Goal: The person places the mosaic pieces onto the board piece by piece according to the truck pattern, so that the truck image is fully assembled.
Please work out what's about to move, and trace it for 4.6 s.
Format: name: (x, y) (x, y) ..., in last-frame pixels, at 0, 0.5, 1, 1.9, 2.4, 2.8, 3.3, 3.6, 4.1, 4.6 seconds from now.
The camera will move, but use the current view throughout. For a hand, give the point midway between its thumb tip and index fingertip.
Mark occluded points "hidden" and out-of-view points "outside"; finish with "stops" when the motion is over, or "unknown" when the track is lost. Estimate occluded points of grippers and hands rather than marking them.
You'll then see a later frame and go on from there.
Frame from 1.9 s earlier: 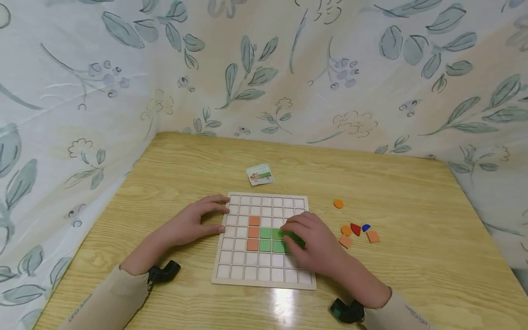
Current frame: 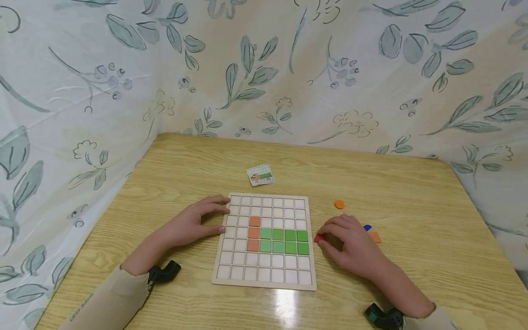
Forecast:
red quarter-circle tile: (318, 238) (315, 235) (267, 246) (236, 213) (242, 219) stops
right hand: (320, 242) (316, 240) (266, 250) (237, 217) (242, 222) (243, 223) (242, 224) (243, 223) (244, 223) (248, 222)

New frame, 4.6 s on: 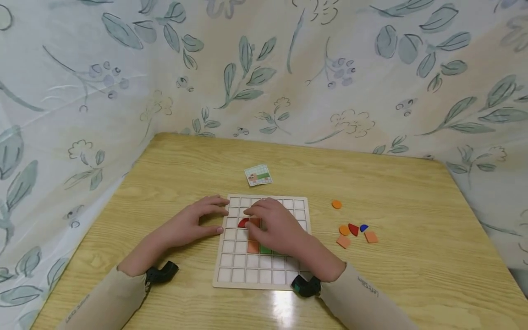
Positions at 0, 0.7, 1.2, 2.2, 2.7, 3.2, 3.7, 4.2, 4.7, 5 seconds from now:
red quarter-circle tile: (353, 229) (353, 229) (351, 229) (347, 228) (346, 226) (324, 232) (276, 244) (230, 240) (226, 234) (226, 233)
right hand: (247, 221) (273, 224) (319, 222) (349, 230) (347, 229) (326, 235) (276, 248) (231, 243) (226, 236) (226, 236)

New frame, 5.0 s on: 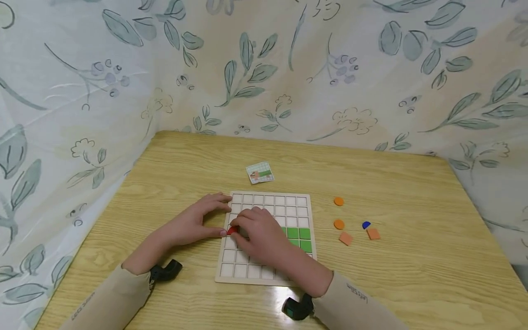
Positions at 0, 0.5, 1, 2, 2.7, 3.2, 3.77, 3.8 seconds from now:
right hand: (232, 233) (232, 234) (235, 237) (299, 221) (363, 220) (364, 226) (360, 223) (359, 223)

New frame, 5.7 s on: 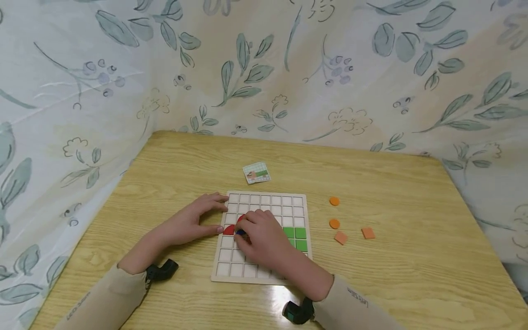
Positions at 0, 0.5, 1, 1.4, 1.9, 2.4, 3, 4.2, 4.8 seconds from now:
orange square tile: (341, 238) (341, 238) (341, 238) (341, 238) (341, 238) (341, 238) (341, 234) (328, 232) (311, 230)
right hand: (237, 234) (238, 234) (238, 235) (243, 232) (256, 231) (295, 223) (337, 229) (328, 234) (309, 232)

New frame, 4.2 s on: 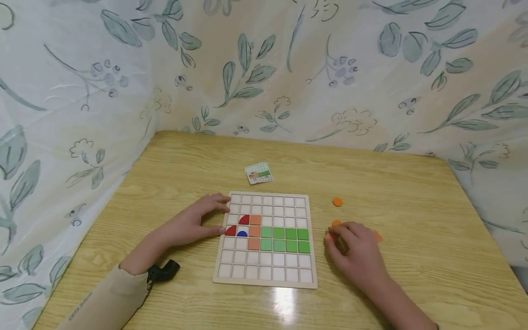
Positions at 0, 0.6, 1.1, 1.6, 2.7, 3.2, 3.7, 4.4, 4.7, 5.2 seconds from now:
orange square tile: (331, 236) (313, 233) (280, 229) (250, 232) (240, 243) stops
right hand: (331, 237) (311, 235) (278, 233) (248, 240) (238, 246) (246, 246) (259, 241) (306, 229) (331, 228) (367, 233)

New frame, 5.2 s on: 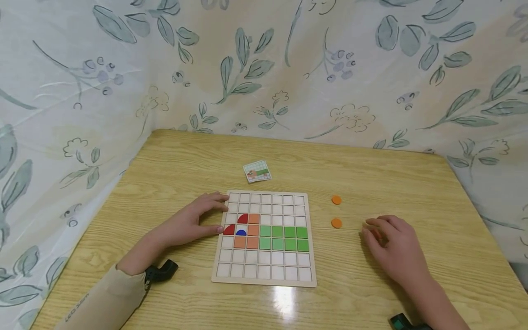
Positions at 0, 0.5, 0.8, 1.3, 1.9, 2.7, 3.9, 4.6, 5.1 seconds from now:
orange square tile: (375, 234) (371, 230) (366, 228) (344, 230) (316, 233) (272, 241) (224, 238) stops
right hand: (367, 229) (370, 234) (366, 232) (345, 233) (316, 235) (272, 242) (222, 240) stops

